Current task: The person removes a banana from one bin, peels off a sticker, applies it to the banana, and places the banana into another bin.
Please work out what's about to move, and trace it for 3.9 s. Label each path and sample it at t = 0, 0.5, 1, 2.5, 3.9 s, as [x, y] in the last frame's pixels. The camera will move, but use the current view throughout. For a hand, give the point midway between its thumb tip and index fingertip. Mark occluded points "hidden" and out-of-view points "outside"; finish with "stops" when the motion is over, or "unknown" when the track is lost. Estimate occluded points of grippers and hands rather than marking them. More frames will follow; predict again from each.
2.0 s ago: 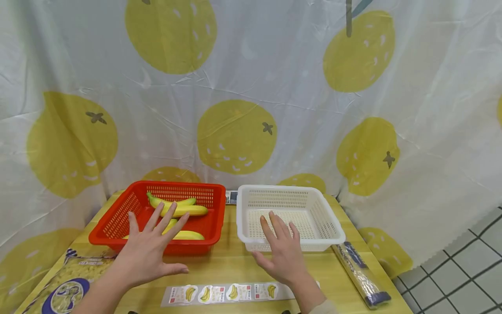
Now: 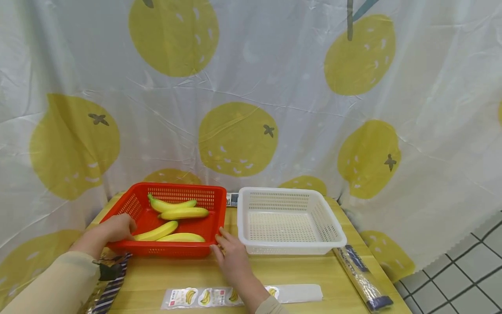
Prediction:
yellow banana: [157, 233] [159, 232] [160, 231] [157, 227] [202, 277]
right hand: [207, 242] [207, 242] [207, 242] [208, 242] [230, 299]

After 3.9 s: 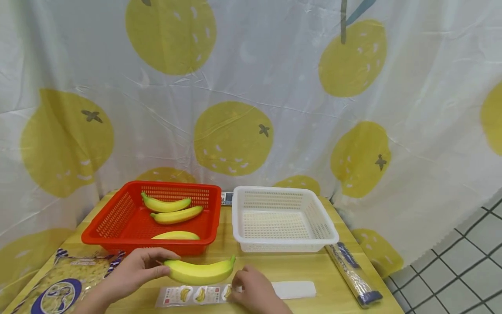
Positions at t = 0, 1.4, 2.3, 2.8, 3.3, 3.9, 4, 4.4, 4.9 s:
yellow banana: [199, 273] [216, 286] stops
white sticker backing strip: [235, 293] [263, 308] [264, 310] [263, 303] [262, 281] [260, 280] [260, 278] [257, 271] [256, 271]
banana label sticker: [178, 295] [200, 313] outside [206, 296] [213, 275] [213, 268] [214, 269] [218, 263] [223, 278]
left hand: [167, 264] [189, 278] [189, 281] [190, 275] [211, 268] [204, 254] [205, 256] [212, 268] [218, 276]
right hand: [225, 296] outside outside outside [224, 274] [224, 276] [225, 276] [224, 273] [219, 276]

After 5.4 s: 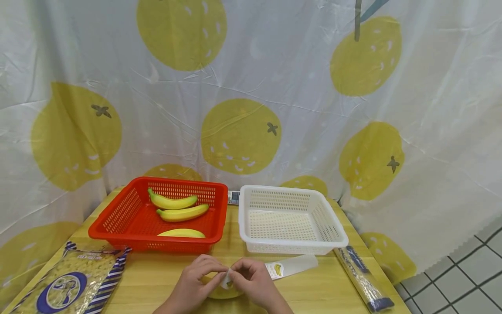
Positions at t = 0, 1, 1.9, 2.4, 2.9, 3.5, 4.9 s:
white sticker backing strip: [263, 272] [263, 271] [265, 270] [266, 268] [266, 265] [265, 264] [272, 260]
banana label sticker: [227, 279] [227, 278] [224, 271] [223, 267] [222, 261] [222, 261] [230, 261]
left hand: [222, 274] [220, 274] [216, 272] [212, 269] stops
right hand: [224, 276] [223, 277] [227, 273] [231, 269] [237, 265] [244, 262] [251, 260]

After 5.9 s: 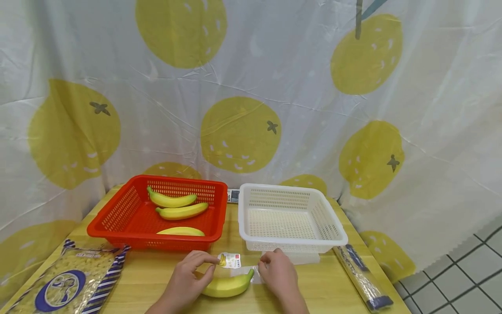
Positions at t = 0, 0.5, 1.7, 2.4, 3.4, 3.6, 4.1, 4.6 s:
banana label sticker: [230, 260] [233, 265] [218, 289] stops
left hand: [211, 267] [215, 270] [207, 285] [210, 288] stops
right hand: [255, 265] [237, 260] [219, 286] [216, 283] [216, 289] stops

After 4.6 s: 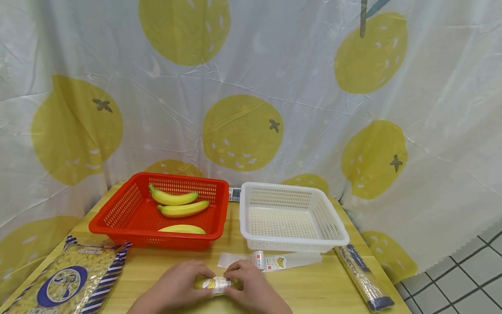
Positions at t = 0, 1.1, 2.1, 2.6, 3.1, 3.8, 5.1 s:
yellow banana: [217, 286] [213, 309] [285, 219] [273, 206] [270, 213] [268, 212] [274, 214]
white sticker backing strip: [268, 263] [261, 264] [253, 267] stops
banana label sticker: [217, 284] hidden [287, 218] [273, 205] [272, 211] [271, 211] [276, 212]
left hand: [210, 289] [222, 257] [241, 233] [241, 234] [242, 235] [242, 236] [158, 200]
right hand: [217, 287] [235, 313] [288, 228] [276, 208] [277, 217] [276, 215] [227, 218]

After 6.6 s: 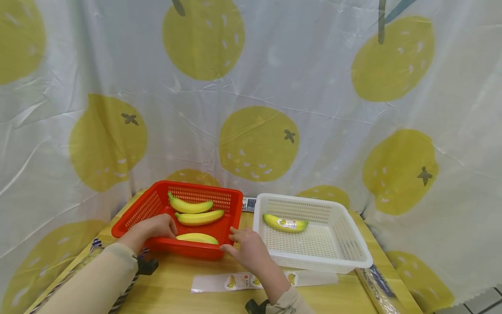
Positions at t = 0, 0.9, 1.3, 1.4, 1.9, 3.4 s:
yellow banana: [197, 238] [199, 232] [200, 226] [199, 225] [190, 213] [227, 304]
left hand: [170, 239] [174, 234] [177, 224] [176, 222] [164, 214] [203, 305]
right hand: [219, 243] [218, 244] [219, 245] [218, 245] [219, 245] [245, 286]

